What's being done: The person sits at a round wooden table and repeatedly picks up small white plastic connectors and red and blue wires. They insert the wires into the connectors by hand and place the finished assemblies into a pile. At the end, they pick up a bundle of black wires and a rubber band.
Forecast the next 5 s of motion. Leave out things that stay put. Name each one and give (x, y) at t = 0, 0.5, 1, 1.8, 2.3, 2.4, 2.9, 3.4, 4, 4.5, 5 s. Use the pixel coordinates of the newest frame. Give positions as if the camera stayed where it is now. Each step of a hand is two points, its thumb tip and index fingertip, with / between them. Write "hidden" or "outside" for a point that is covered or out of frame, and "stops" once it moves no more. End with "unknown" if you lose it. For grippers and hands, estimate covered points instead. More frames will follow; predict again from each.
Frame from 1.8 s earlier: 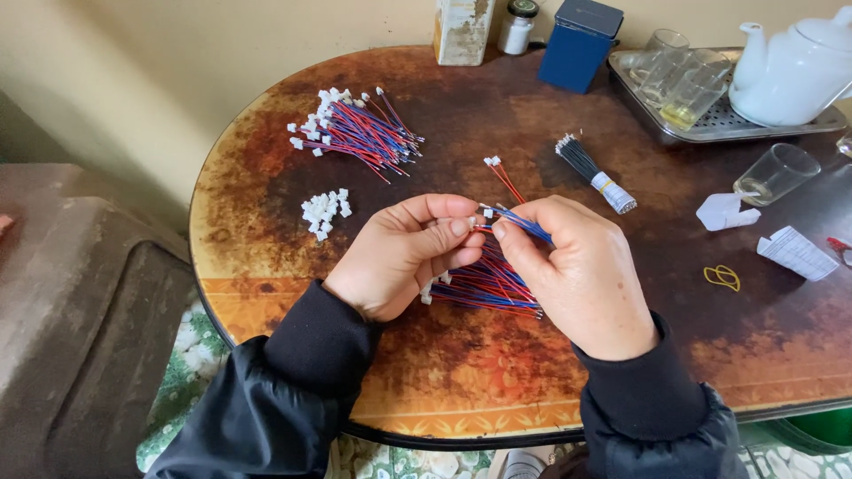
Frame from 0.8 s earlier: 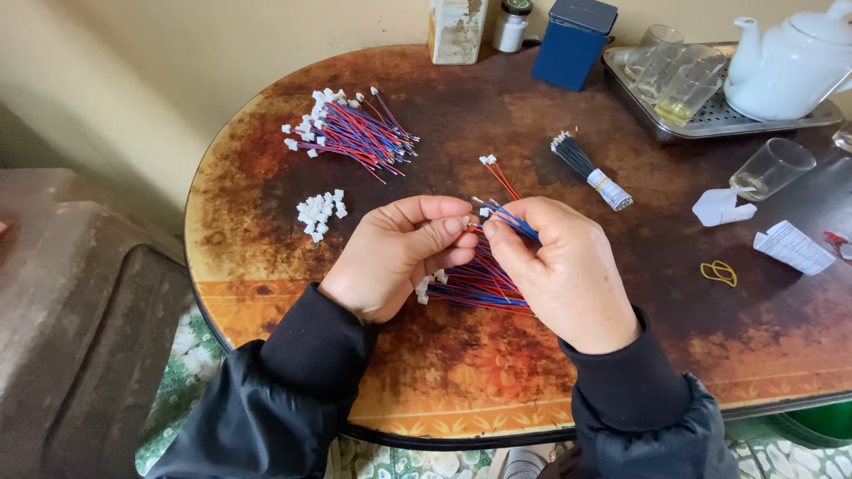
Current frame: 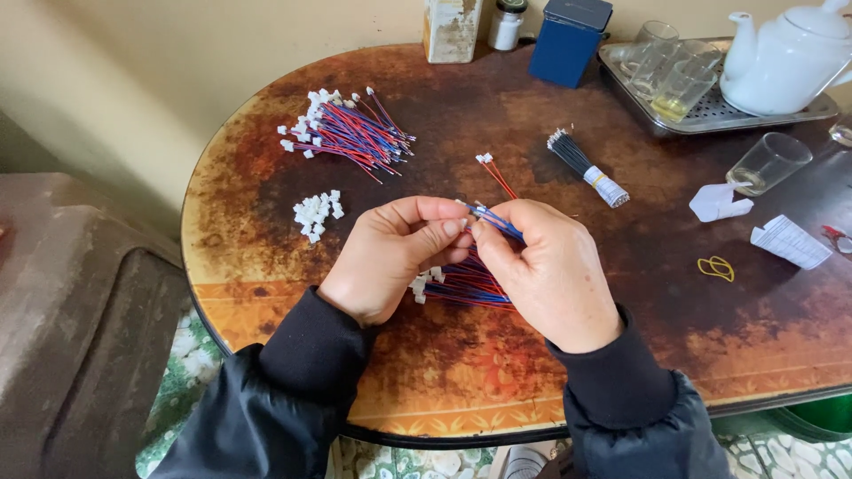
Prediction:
bunch of blue wires: (501, 224) (582, 176) (609, 148) (547, 192) (459, 236) (471, 232) (490, 219) (510, 214) (506, 192) (505, 202) (494, 211)
red wire with white connector: hidden (528, 234) (546, 240) (511, 187) (506, 101) (481, 108) (472, 219) (464, 212) (460, 205) (460, 210) (465, 215)
left hand: (457, 225)/(465, 216) (454, 226)/(455, 223) (494, 236)/(497, 229) (486, 208)/(490, 194) (461, 170)/(465, 159) (443, 174)/(446, 154) (467, 214)/(472, 220) (456, 210)/(463, 211) (440, 206)/(453, 187) (439, 210)/(452, 193) (453, 217)/(463, 207)
right hand: (482, 227)/(486, 234) (555, 181)/(535, 193) (616, 170)/(596, 187) (565, 209)/(541, 212) (453, 258)/(463, 269) (466, 240)/(458, 240) (479, 228)/(482, 234) (480, 218)/(482, 215) (482, 201)/(487, 214) (480, 213)/(480, 220) (477, 211)/(480, 216)

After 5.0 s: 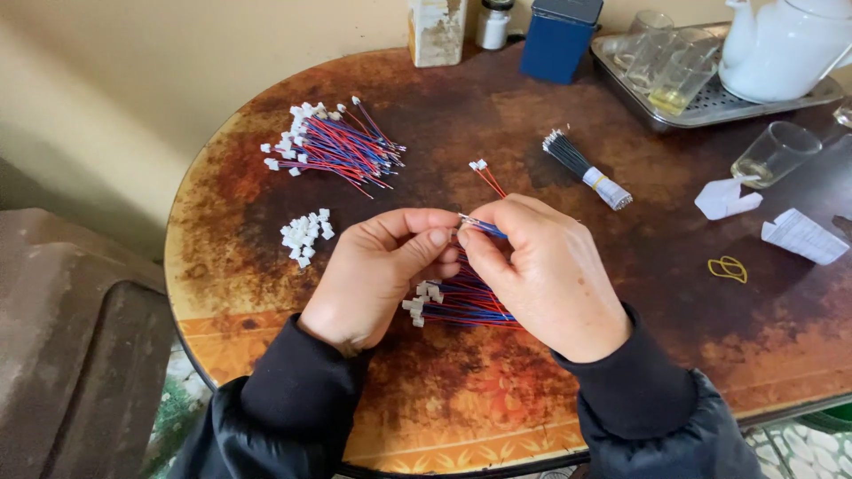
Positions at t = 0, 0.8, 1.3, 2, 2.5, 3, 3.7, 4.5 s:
bunch of blue wires: (489, 229) (642, 139) (511, 213) (518, 224) (507, 227) (508, 228) (565, 188) (628, 146)
red wire with white connector: hidden (525, 224) (496, 234) (462, 239) (461, 244) (461, 244) (488, 256) hidden
red wire with white connector: (489, 181) (489, 181) (489, 181) (489, 181) (489, 181) (489, 181) (489, 181) (516, 195)
left hand: (446, 235)/(456, 223) (477, 226)/(475, 222) (470, 239)/(477, 228) (451, 240)/(463, 238) (439, 238)/(451, 230) (439, 241)/(449, 231) (445, 240)/(450, 237) (473, 173)/(475, 173)
right hand: (470, 230)/(474, 235) (639, 156)/(625, 167) (513, 223)/(510, 234) (481, 235)/(480, 244) (485, 239)/(484, 242) (483, 239)/(484, 255) (539, 190)/(516, 199) (636, 163)/(620, 172)

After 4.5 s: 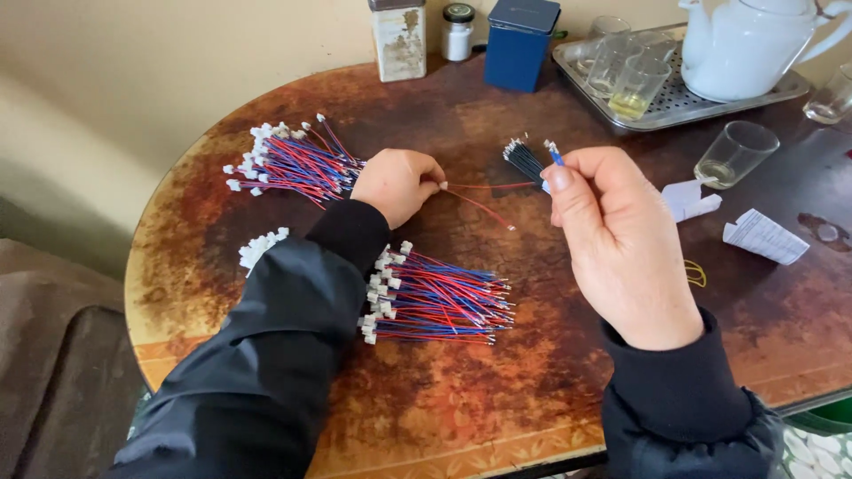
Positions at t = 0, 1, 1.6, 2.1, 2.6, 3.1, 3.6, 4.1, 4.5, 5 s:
bunch of blue wires: (556, 157) (439, 255) (438, 245) (429, 248) (433, 251) (409, 245) (610, 145) (525, 200) (417, 243) (428, 264)
red wire with white connector: (479, 205) (400, 262) (397, 258) (393, 263) (396, 261) (397, 261) hidden hidden hidden hidden
red wire with white connector: (493, 186) (493, 186) (493, 186) (493, 186) (493, 186) (493, 186) (489, 190) (470, 199) (414, 251) (401, 265)
left hand: (437, 184)/(439, 185) (387, 257)/(395, 259) (375, 264)/(385, 242) (372, 261)/(373, 232) (374, 261)/(370, 241) (385, 261)/(379, 245) (448, 199)/(445, 174) (427, 188)/(422, 183) (390, 252)/(402, 239) (377, 254)/(393, 242)
right hand: (563, 174)/(553, 183) (413, 263)/(415, 253) (414, 260)/(420, 258) (410, 258)/(422, 276) (414, 259)/(420, 266) (410, 256)/(410, 262) (603, 168)/(605, 177) (532, 212)/(526, 204) (423, 250)/(424, 243) (410, 266)/(411, 273)

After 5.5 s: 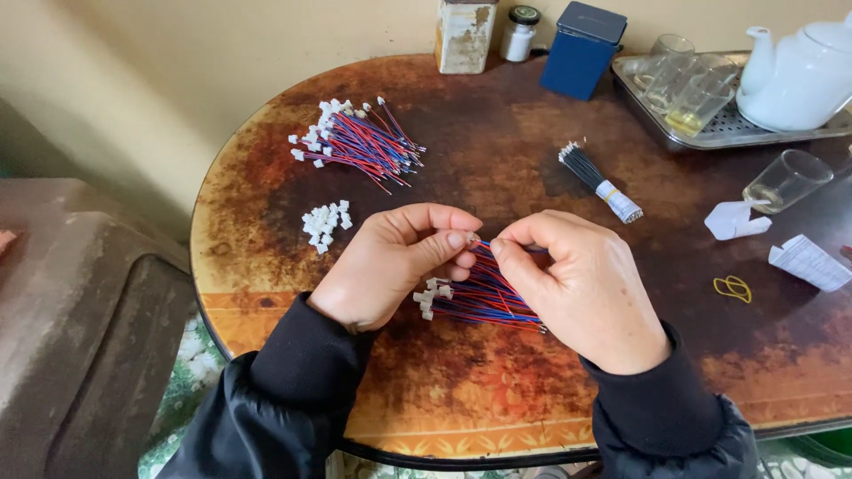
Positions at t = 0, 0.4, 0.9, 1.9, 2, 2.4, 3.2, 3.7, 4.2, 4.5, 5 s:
bundle of black wires: (596, 180) (596, 180) (596, 180) (592, 186) (572, 186) (499, 269) (479, 258) (463, 247) (474, 254) (444, 232) (451, 243)
yellow rubber band: (611, 194) (611, 194) (611, 194) (611, 189) (594, 191) (512, 258) (482, 241) (466, 249) (523, 215) (465, 240) (464, 260)
white paper wrapper: (618, 201) (618, 201) (618, 201) (621, 191) (612, 194) (534, 242) (505, 225) (486, 218) (511, 251) (475, 207) (484, 219)
left hand: (464, 237)/(475, 228) (465, 240)/(474, 231) (469, 240)/(477, 233) (473, 233)/(476, 187) (486, 236)/(487, 171) (509, 295)/(520, 248) (487, 278)/(487, 231) (468, 262)/(463, 214) (464, 259)/(482, 226) (452, 246)/(470, 213) (463, 256)/(477, 224)
right hand: (504, 242)/(506, 258) (506, 241)/(511, 260) (499, 240)/(501, 259) (624, 197)/(637, 189) (617, 208)/(628, 190) (562, 253)/(592, 197) (510, 252)/(516, 251) (502, 274)/(514, 286) (565, 186)/(561, 198) (500, 273)/(494, 269) (483, 266)/(479, 266)

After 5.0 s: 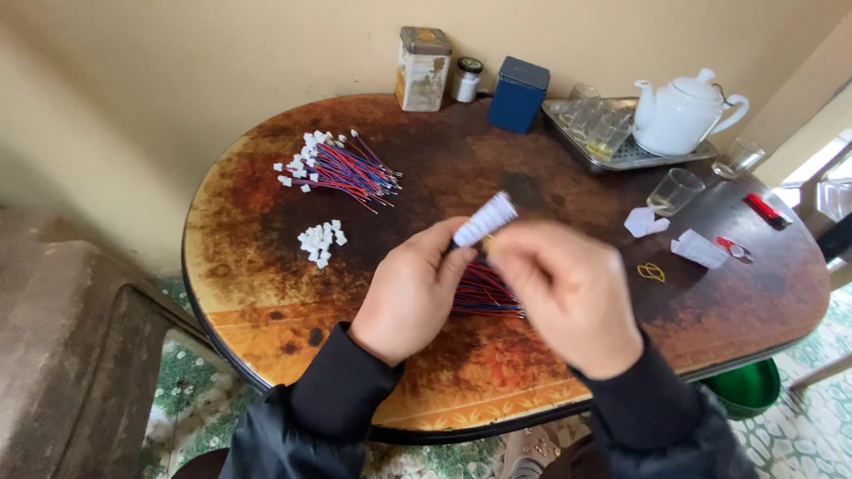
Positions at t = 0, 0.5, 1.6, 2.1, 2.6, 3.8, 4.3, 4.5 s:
bundle of black wires: (458, 241) (446, 238) (496, 275) (524, 329) (550, 319) (480, 294) (535, 255) (520, 270)
yellow rubber band: (487, 243) (655, 247) (672, 282) stops
white paper wrapper: (485, 220) (476, 213) (526, 249) (552, 293) (611, 272) (720, 255) stops
left hand: (469, 251)/(476, 226) (460, 251)/(472, 220) (498, 293)/(505, 224) (519, 326)/(555, 259) (539, 328)/(570, 271) (496, 307)/(471, 223) (475, 271)/(475, 226) (508, 283)/(490, 277)
right hand: (497, 250)/(492, 252) (647, 241)/(645, 247) (519, 258)/(516, 210) (597, 272)/(569, 247) (628, 246)/(642, 213) (497, 294)/(474, 258) (536, 283)/(537, 264) (515, 300)/(512, 287)

